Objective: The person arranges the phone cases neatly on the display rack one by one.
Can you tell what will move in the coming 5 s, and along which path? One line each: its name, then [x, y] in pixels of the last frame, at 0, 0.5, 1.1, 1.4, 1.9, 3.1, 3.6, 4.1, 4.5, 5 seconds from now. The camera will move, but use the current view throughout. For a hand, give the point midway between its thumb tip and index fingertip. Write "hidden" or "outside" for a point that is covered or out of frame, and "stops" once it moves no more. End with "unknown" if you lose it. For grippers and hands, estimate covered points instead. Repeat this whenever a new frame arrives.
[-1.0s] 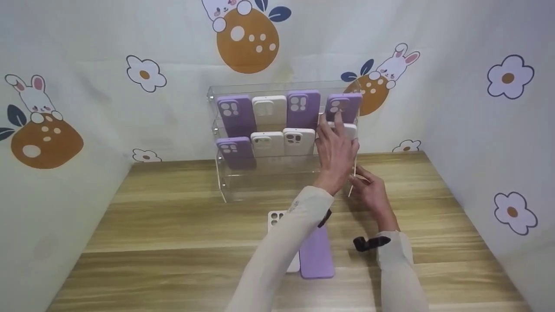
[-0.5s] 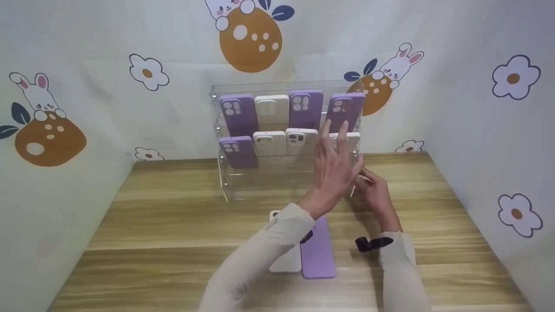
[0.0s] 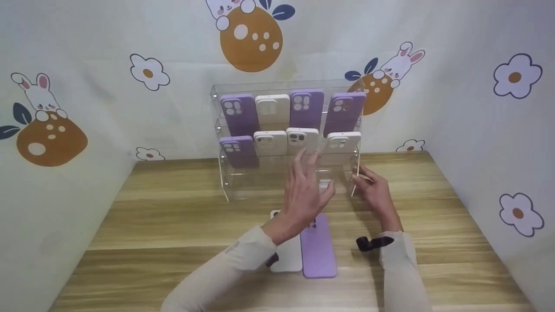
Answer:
white phone case: [286, 240] [286, 240] [286, 240] [285, 240] [278, 237] [274, 165] [273, 161] [273, 169] [273, 173] [272, 180]
left hand: [323, 168] [295, 198] [290, 216] [289, 219] [287, 216] [276, 148] [277, 145] [276, 155] [275, 166] [288, 178]

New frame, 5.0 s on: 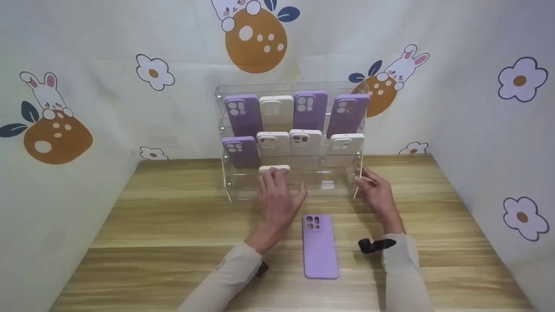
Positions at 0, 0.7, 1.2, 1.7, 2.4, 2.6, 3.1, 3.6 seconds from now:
purple phone case: [320, 246] [320, 246] [321, 246] [312, 243] [311, 182] [309, 165] [309, 158] [308, 165]
left hand: [290, 179] [314, 212] [324, 224] [319, 222] [317, 165] [314, 151] [315, 143] [314, 149]

